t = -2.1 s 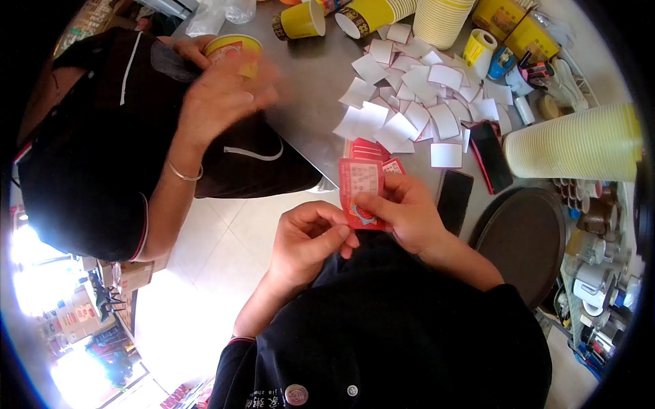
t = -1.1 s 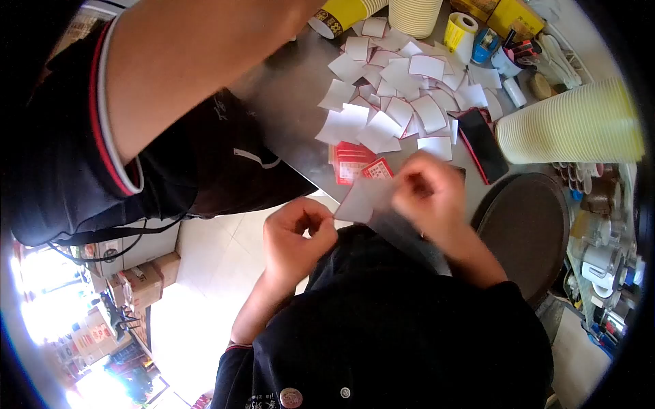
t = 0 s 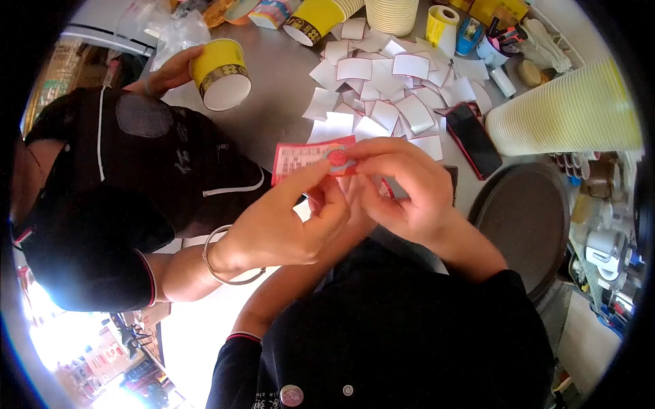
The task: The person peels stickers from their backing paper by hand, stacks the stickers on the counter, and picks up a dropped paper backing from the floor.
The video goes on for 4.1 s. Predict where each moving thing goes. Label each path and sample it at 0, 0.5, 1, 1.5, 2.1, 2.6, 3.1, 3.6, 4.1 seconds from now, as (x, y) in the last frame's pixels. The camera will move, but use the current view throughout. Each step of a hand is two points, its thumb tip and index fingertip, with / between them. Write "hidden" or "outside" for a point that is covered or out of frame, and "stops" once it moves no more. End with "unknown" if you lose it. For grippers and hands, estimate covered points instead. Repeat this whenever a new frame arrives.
red printed sticker: (383, 188) (329, 211) (314, 210) (308, 219) (298, 231) (267, 239) (387, 173) (417, 126) (383, 139)
red printed sticker: hidden hidden hidden hidden (347, 181) (347, 181) (347, 181) (347, 181) (351, 198)
white backing paper: hidden hidden hidden hidden hidden hidden (341, 200) (367, 137) (367, 137)
left hand: (313, 169)/(329, 176) (345, 227)/(326, 186) (300, 251)/(304, 237) (296, 258)/(300, 248) (301, 260)/(302, 252) (306, 258)/(305, 250) (312, 222)/(310, 219) (353, 192)/(347, 165) (347, 216)/(354, 201)
right hand: (364, 180)/(364, 166) (348, 211)/(356, 196) (336, 214)/(338, 211) (333, 224)/(335, 222) (322, 255)/(315, 237) (322, 262)/(310, 250) (424, 161)/(425, 157) (452, 151)/(453, 140) (416, 155)/(411, 146)

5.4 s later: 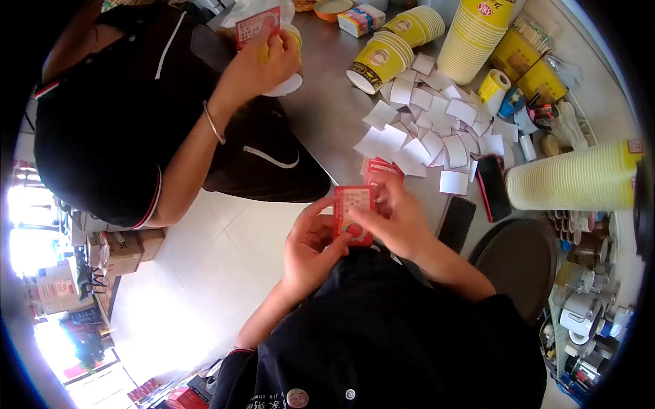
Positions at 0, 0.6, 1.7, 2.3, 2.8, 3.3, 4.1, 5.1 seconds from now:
red printed sticker: (354, 215) (373, 211) (327, 220) (476, 152) (462, 166) (361, 147) hidden hidden
red printed sticker: hidden hidden (401, 198) (401, 198) (402, 201) (386, 198) (359, 194) (365, 168)
white backing paper: hidden hidden hidden (388, 186) (398, 140) hidden hidden hidden
left hand: (346, 235)/(336, 204) (341, 243)/(345, 238) (358, 236)/(357, 234) (362, 202)/(360, 202) (398, 194)/(401, 179) (372, 180)/(367, 181) (360, 199)/(361, 190) (342, 186)/(345, 184)
right hand: (358, 208)/(369, 178) (368, 208)/(363, 200) (369, 241)/(371, 230) (489, 175)/(491, 168) (483, 184)/(482, 178) (385, 175)/(393, 163) (374, 176)/(370, 169) (383, 158)/(386, 153)

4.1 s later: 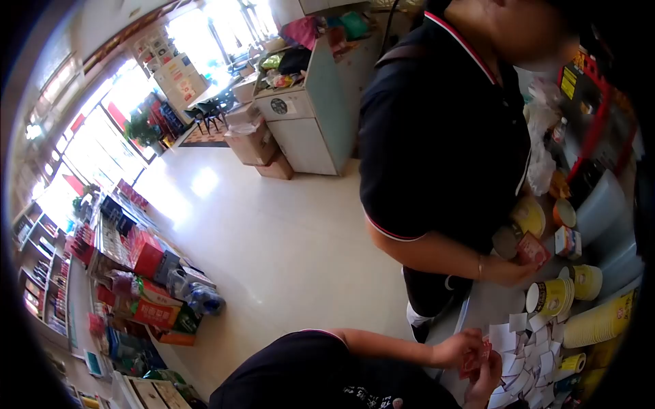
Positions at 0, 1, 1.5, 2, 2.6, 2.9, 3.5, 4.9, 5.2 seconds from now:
red printed sticker: (476, 358) (500, 354) (506, 348) (509, 350) (497, 344) (491, 349) (511, 368) hidden hidden
red printed sticker: hidden hidden hidden hidden (499, 363) (499, 363) hidden (475, 359) (484, 363)
left hand: (470, 359)/(477, 357) (479, 347)/(479, 347) (480, 341)/(481, 341) (481, 346)/(482, 347) (476, 364)/(474, 363) (468, 368)/(469, 366) (454, 365)/(455, 364) (473, 359)/(481, 358) (474, 357)/(487, 345)
right hand: (488, 356)/(489, 349) (504, 354)/(507, 352) (509, 347)/(510, 345) (509, 347)/(511, 342) (476, 372)/(488, 364) (470, 374)/(480, 367) (515, 377)/(518, 376) (508, 366)/(521, 360) (492, 368)/(502, 356)

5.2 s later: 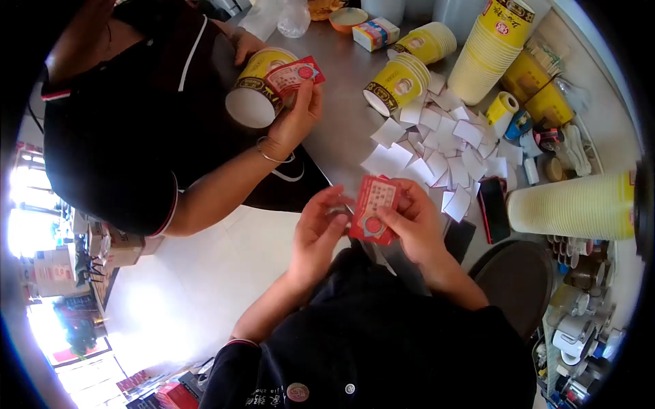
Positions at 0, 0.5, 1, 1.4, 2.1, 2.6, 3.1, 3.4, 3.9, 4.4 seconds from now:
red printed sticker: (375, 210) (366, 215) (365, 220) (363, 222) (305, 227) (347, 228) (488, 158) (440, 154) (382, 135) hidden
red printed sticker: hidden hidden hidden hidden (384, 196) (384, 196) (387, 198) (389, 199) (380, 203) (367, 215)
white backing paper: hidden hidden hidden hidden hidden (329, 217) (433, 164) (423, 153) hidden hidden
left hand: (344, 221)/(345, 198) (331, 249)/(338, 245) (330, 251)/(335, 248) (331, 252)/(334, 249) (336, 251)/(336, 248) (341, 246)/(342, 245) (421, 190)/(423, 179) (386, 208)/(393, 189) (372, 211)/(374, 193) (350, 225)/(360, 207)
right hand: (379, 210)/(382, 186) (370, 216)/(379, 187) (368, 221)/(377, 194) (362, 226)/(369, 197) (348, 251)/(345, 239) (370, 234)/(371, 227) (502, 186)/(503, 181) (471, 180)/(473, 171) (416, 165)/(423, 155) (382, 202)/(398, 163)

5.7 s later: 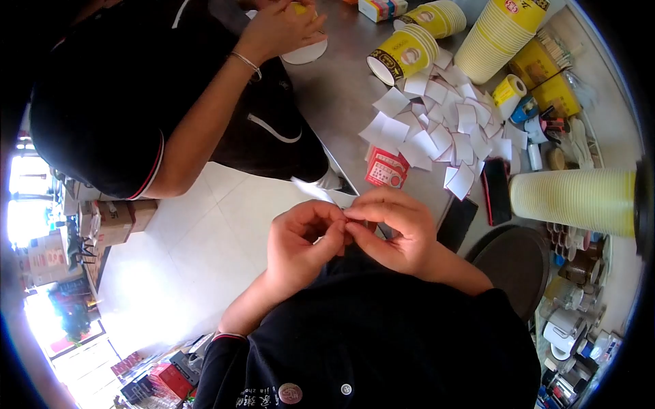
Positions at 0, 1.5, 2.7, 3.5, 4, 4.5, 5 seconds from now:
red printed sticker: (315, 191) (464, 142) (410, 98) hidden hidden hidden hidden
red printed sticker: (386, 172) (396, 168) (344, 207) (349, 198) (352, 194) (350, 198) (297, 199)
left hand: (340, 225)/(343, 222) (378, 183)/(388, 169) (337, 220)/(323, 188) (328, 217)/(328, 215) (315, 227)/(323, 221) (315, 227)/(322, 223) (324, 225)/(326, 221)
right hand: (352, 228)/(350, 212) (479, 155)/(483, 148) (433, 135)/(443, 126) (392, 153)/(418, 128) (353, 196)/(358, 152) (350, 200)/(355, 155) (336, 231)/(335, 213)

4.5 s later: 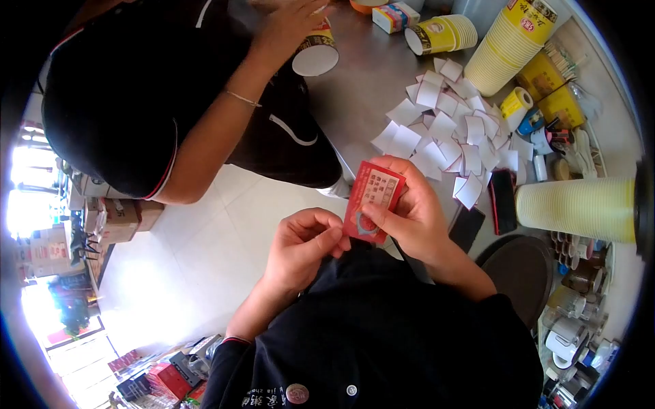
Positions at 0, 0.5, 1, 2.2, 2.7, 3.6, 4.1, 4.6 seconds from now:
red printed sticker: (372, 202) (322, 203) (469, 165) (445, 105) (407, 110) hidden hidden hidden
red printed sticker: (399, 173) (399, 173) (399, 173) (385, 197) (366, 202) (391, 201) (389, 203) (339, 204)
white backing paper: hidden hidden (394, 188) (395, 145) stops
left hand: (335, 230)/(341, 227) (343, 229)/(345, 225) (364, 201)/(364, 197) (375, 201)/(387, 190) (366, 216)/(362, 195) (355, 228)/(365, 223) (353, 229)/(358, 225) (358, 229)/(359, 225)
right hand: (370, 206)/(374, 163) (355, 235)/(356, 218) (488, 171)/(487, 167) (458, 146)/(469, 138) (419, 149)/(429, 138) (389, 198)/(393, 168) (385, 202)/(391, 170) (374, 232)/(377, 220)

